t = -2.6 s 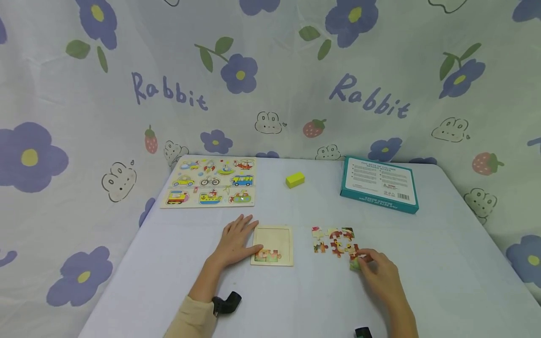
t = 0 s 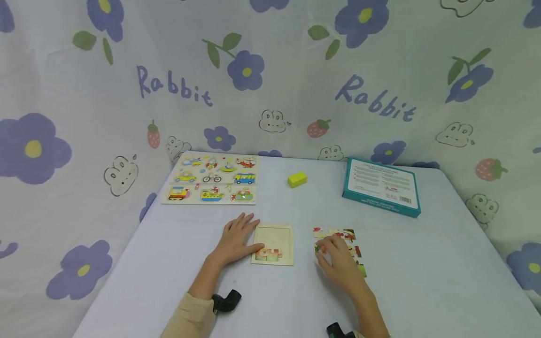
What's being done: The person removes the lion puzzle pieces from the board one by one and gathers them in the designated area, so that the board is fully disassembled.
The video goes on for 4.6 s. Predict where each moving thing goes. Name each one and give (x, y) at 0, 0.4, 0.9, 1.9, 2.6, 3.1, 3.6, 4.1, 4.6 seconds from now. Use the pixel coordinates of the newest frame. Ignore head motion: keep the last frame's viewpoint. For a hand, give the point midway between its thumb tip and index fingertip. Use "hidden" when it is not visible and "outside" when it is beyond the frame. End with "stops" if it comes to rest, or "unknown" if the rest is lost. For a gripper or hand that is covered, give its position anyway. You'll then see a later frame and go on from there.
green and orange edge puzzle piece: (273, 255) (273, 255) (270, 255) (270, 256) (270, 256) (285, 254) (307, 253) (324, 255) (336, 257)
right hand: (312, 254) (279, 253) (263, 261) (265, 255) (265, 257) (280, 254) (304, 253) (322, 256) (333, 258)

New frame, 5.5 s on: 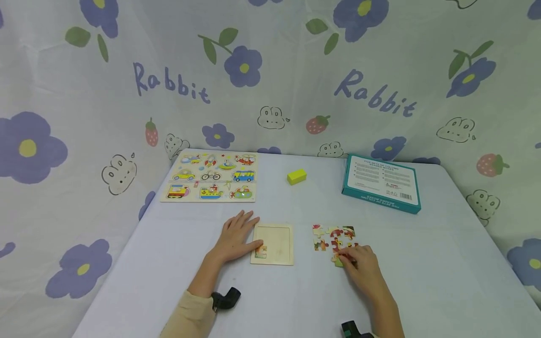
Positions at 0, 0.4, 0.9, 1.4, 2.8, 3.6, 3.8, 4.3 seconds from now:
right hand: (336, 260) (340, 257) (358, 247) (334, 250) (260, 252) (252, 254) stops

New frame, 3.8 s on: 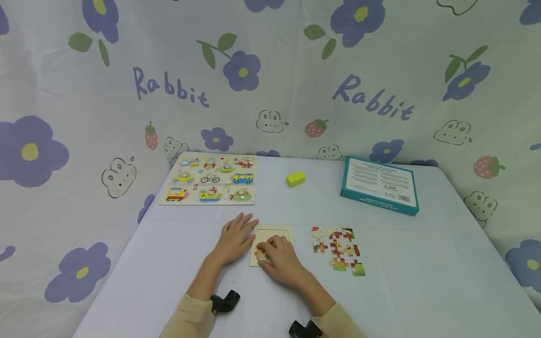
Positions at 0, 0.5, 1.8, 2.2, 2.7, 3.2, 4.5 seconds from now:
orange and green corner puzzle piece: (260, 254) (262, 253) (280, 248) (296, 247) (312, 258) (320, 262) (322, 264)
right hand: (252, 257) (253, 257) (274, 244) (291, 244) (308, 255) (315, 260) (317, 264)

